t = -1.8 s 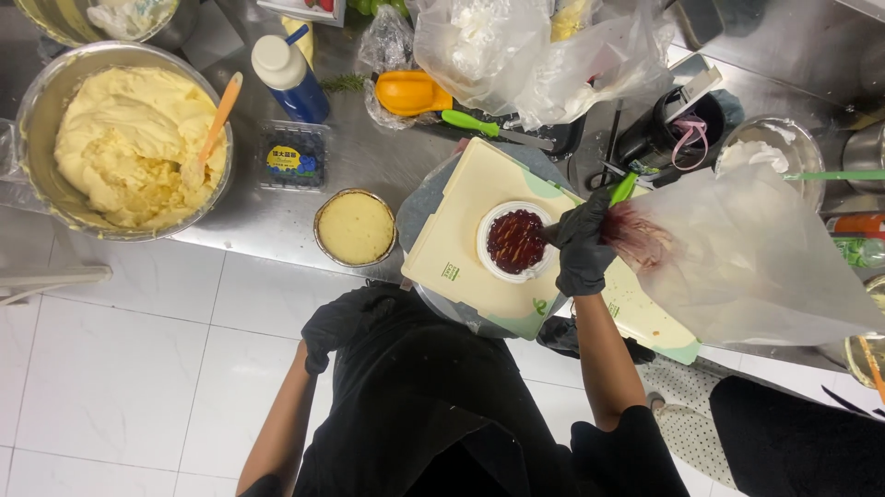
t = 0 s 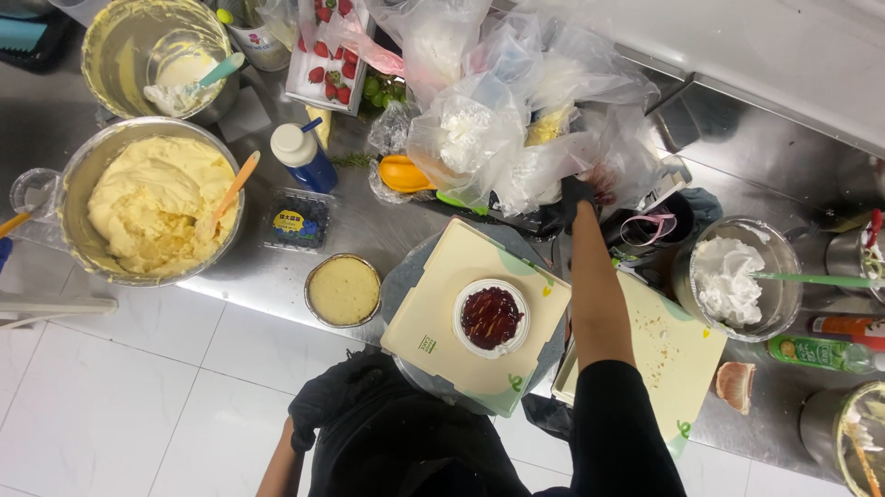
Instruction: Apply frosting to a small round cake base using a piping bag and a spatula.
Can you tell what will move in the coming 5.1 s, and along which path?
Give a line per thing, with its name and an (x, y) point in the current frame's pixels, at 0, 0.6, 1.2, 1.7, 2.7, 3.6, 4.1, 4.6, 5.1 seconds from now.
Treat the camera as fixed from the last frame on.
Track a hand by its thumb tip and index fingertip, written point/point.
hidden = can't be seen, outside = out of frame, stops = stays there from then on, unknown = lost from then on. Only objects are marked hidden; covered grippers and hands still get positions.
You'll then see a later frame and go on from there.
piping bag of red jam: (611, 173) (582, 259) stops
piping bag of white cream: hidden (628, 169) (609, 383) (558, 416) (557, 406) (569, 416) (537, 478) (561, 473) (573, 468)
square cake board: (476, 315) (476, 315) (461, 349) (464, 357) (459, 380) (455, 414) stops
round grey turntable: (470, 318) (470, 318) (456, 346) (461, 355) (458, 371) (454, 400) stops
round cake base with filling: (491, 318) (491, 318) (476, 356) (480, 367) (466, 393) (458, 438) stops
left hand: (369, 379)/(369, 360) (383, 410)/(385, 396) (362, 429)/(392, 395) (365, 425)/(382, 408) (368, 435)/(384, 403) (361, 424)/(377, 392) (359, 429)/(375, 394) (361, 430)/(378, 397) (362, 431)/(380, 400)
right hand: (560, 173)/(566, 172) (640, 137)/(622, 134) (650, 360)/(616, 353) (596, 389)/(552, 407) (592, 386)/(553, 402) (612, 400)/(577, 401) (567, 457)/(533, 472) (569, 474)/(534, 486) (577, 469)/(549, 485)

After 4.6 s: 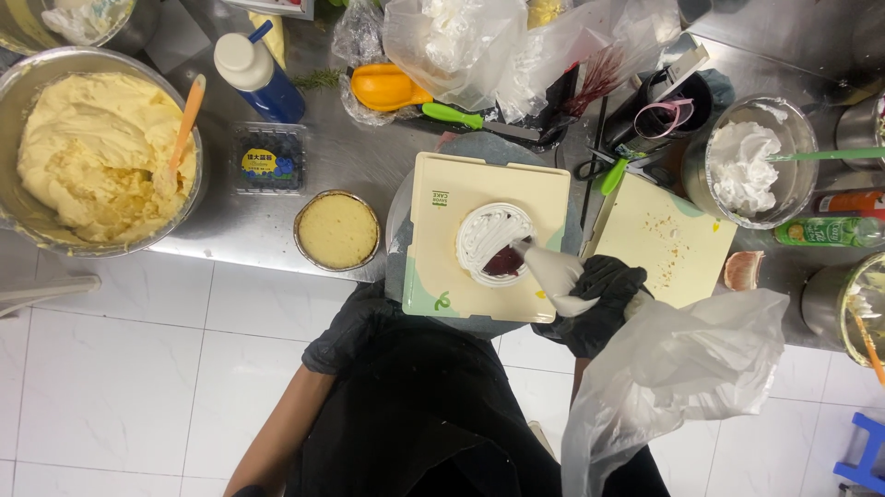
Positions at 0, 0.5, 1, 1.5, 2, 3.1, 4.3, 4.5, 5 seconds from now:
piping bag of white cream: (595, 293) (602, 295) (586, 324) (608, 310) (612, 312) (682, 321) (664, 246) (638, 195) (594, 140)
round sponge cake layer: (339, 231) (339, 231) (339, 231) (339, 231) (339, 231) (363, 220) (342, 262) (334, 263) (361, 249)
small round metal cake tin: (339, 232) (339, 232) (339, 232) (339, 232) (339, 232) (359, 224) (342, 265) (334, 266) (361, 256)
left hand: (388, 311)/(399, 283) (390, 312)/(401, 285) (390, 309)/(405, 285) (393, 312)/(404, 294) (392, 309)/(406, 286) (376, 239)/(345, 199) (326, 294)/(342, 287) (302, 295)/(331, 267) (314, 274)/(341, 251)
right hand: (603, 289)/(569, 312) (606, 294)/(579, 317) (611, 307)/(581, 325) (628, 303)/(597, 322) (633, 315)/(598, 333) (720, 294)/(693, 308) (642, 232)/(652, 225) (611, 192)/(635, 179) (612, 121)/(574, 125)

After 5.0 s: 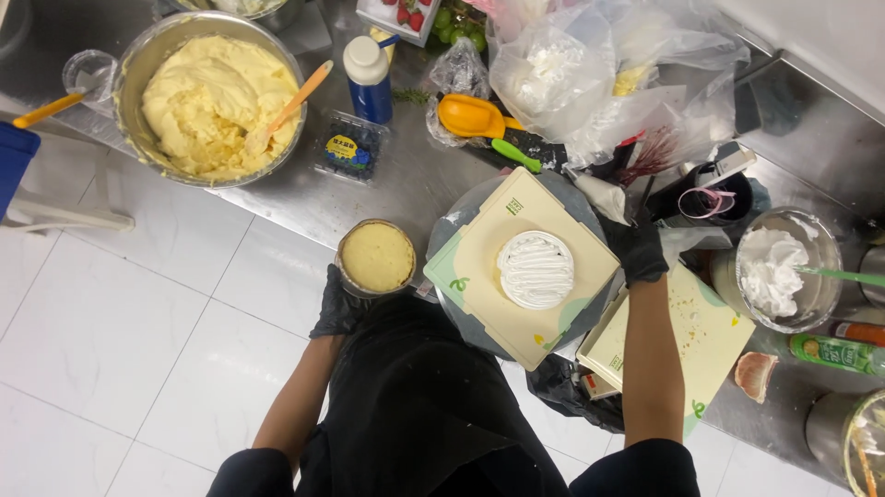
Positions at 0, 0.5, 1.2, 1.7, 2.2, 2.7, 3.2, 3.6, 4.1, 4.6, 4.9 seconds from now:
piping bag of white cream: (622, 214) (613, 231) stops
round sponge cake layer: (378, 257) (380, 232) (372, 219) (364, 210) (379, 209) (476, 217) (581, 303) (534, 292) (531, 285) (530, 288) (539, 287)
small round metal cake tin: (376, 262) (377, 243) (374, 236) (372, 235) (377, 233) (372, 227) stops
left hand: (329, 265)/(360, 252) (334, 256)/(365, 242) (329, 237)/(363, 229) (335, 231)/(367, 224) (345, 229)/(362, 220) (326, 209)/(354, 209) (353, 211)/(323, 182) (487, 283)/(496, 238) (511, 275)/(515, 241) (515, 287)/(523, 240) (529, 331)/(562, 296)
right hand: (643, 201)/(606, 196) (522, 246)/(520, 224) (346, 247)/(370, 204) (361, 229)/(357, 181) (379, 204)/(382, 154) (523, 216)/(523, 168) (631, 322)/(627, 294) (584, 306)/(584, 277) (564, 305)/(580, 280) (557, 308)/(577, 283) (590, 320)/(604, 303)

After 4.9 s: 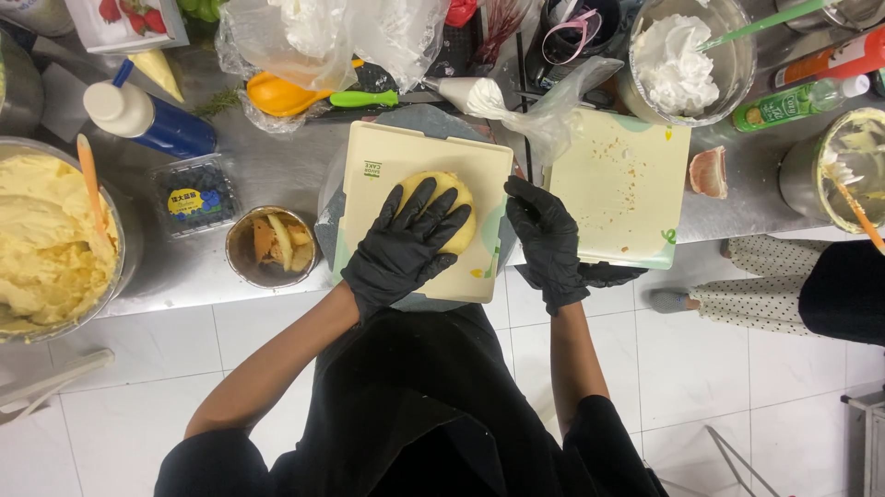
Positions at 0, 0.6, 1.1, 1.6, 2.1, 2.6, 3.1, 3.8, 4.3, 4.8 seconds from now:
round sponge cake layer: (436, 213) (436, 210) (434, 219) (392, 223) stops
small round metal cake tin: (271, 247) (271, 247) (271, 247) (271, 247) (262, 247) (226, 260) (201, 308) (621, 328) (630, 323) (597, 308)
sponge cake scraps: (281, 243) (281, 243) (281, 243) (281, 243) (274, 242) (251, 251) (232, 281) (600, 314) (613, 290) (621, 273)
left hand: (453, 258)/(463, 208) (450, 254)/(463, 208) (434, 252)/(442, 192) (249, 274)/(198, 273) (244, 258)/(238, 237) (213, 281)/(212, 248) (184, 340)/(181, 290) (595, 338)/(570, 289) (605, 331)/(592, 297) (576, 310)/(565, 299)
right hand: (510, 210)/(514, 187) (521, 216)/(522, 195) (523, 212)/(522, 191) (523, 233)/(508, 213) (299, 286)/(303, 270) (307, 289)/(318, 273) (342, 389)/(313, 352) (610, 354)/(618, 310) (598, 309)/(596, 294) (634, 287)/(647, 266)

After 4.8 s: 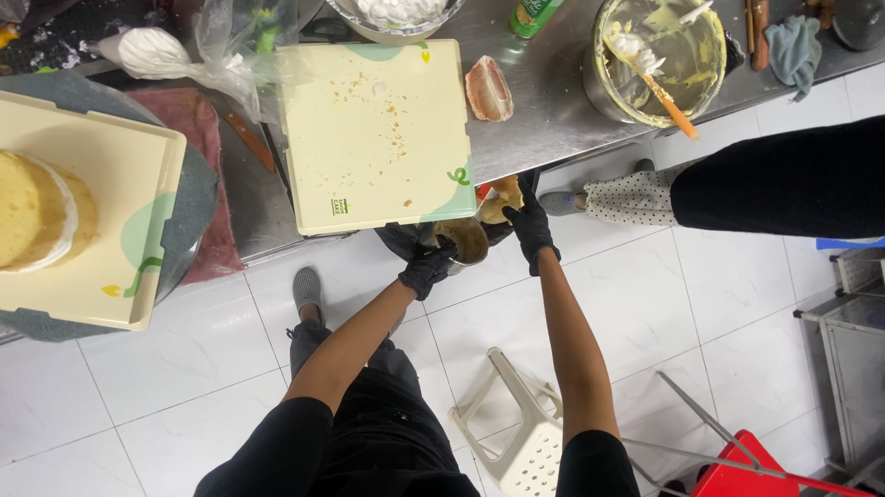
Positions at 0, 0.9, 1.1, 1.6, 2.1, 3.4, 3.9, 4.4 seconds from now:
piping bag of white cream: (194, 66) (194, 66) (194, 66) (194, 66) (194, 66) (234, 25) (264, 113) (234, 170)
square cake board: (62, 210) (62, 210) (62, 210) (62, 210) (62, 210) (107, 183) (134, 178) (143, 189)
round grey turntable: (76, 210) (76, 210) (76, 210) (76, 210) (76, 210) (122, 185) (144, 183) (154, 192)
round sponge cake layer: (11, 210) (11, 210) (11, 210) (11, 210) (11, 210) (62, 167) (100, 165) (123, 172)
small round metal cake tin: (460, 240) (537, 199) (492, 123) (357, 125) stops
sponge cake scraps: (499, 200) (456, 201) (456, 201) (456, 201) (456, 201) hidden hidden hidden
left hand: (453, 249)/(445, 241) (522, 205)/(519, 189) (485, 156)/(465, 134) (394, 195)/(367, 166) (192, 296)/(210, 281) (71, 285)/(100, 254) (29, 279)/(116, 251) (78, 288)/(153, 263)
right hand: (505, 210)/(514, 184) (519, 281)/(513, 272) (488, 319)/(482, 311) (413, 282)/(393, 292) (307, 157)/(304, 136) (318, 30)/(308, 22) (349, 79)/(333, 68) (301, 120)/(297, 156)

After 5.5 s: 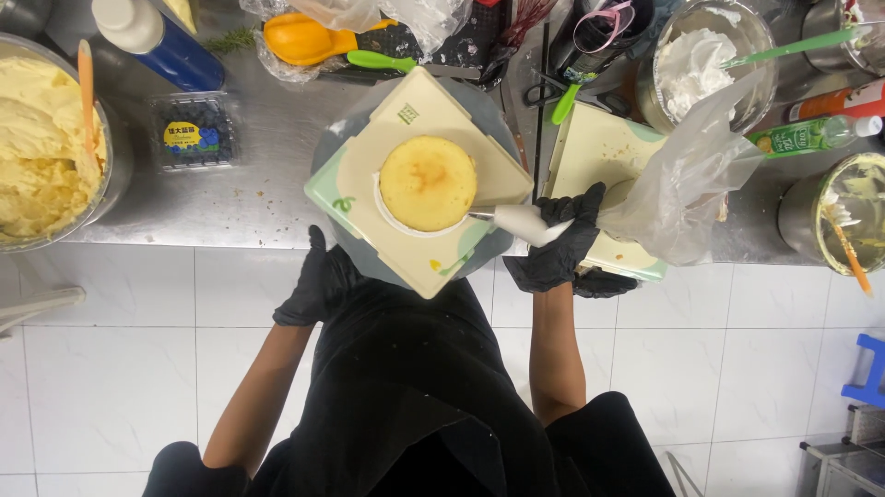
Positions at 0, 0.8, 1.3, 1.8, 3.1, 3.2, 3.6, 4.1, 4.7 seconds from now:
piping bag of white cream: (570, 225) (574, 220) (592, 224) (594, 219) (602, 188) (609, 186) (636, 142) (473, 134) (517, 144)
round sponge cake layer: (427, 182) (433, 172) (441, 178) (439, 188) (439, 178) (437, 178) (440, 180) (440, 179) (449, 179)
left hand: (308, 226)/(366, 231) (254, 205)/(319, 188) (285, 220)/(336, 217) (300, 221)/(360, 225) (274, 229)/(337, 212) (297, 236)/(348, 229) (287, 227)/(350, 219) (335, 240)/(376, 227) (333, 238)/(377, 238)
right hand: (600, 191)/(575, 217) (609, 181)/(584, 213) (627, 184)/(603, 211) (632, 179)/(604, 213) (639, 151)/(621, 155) (648, 144)/(623, 165) (673, 130)/(662, 107) (470, 118)/(464, 119) (531, 116)/(511, 128)

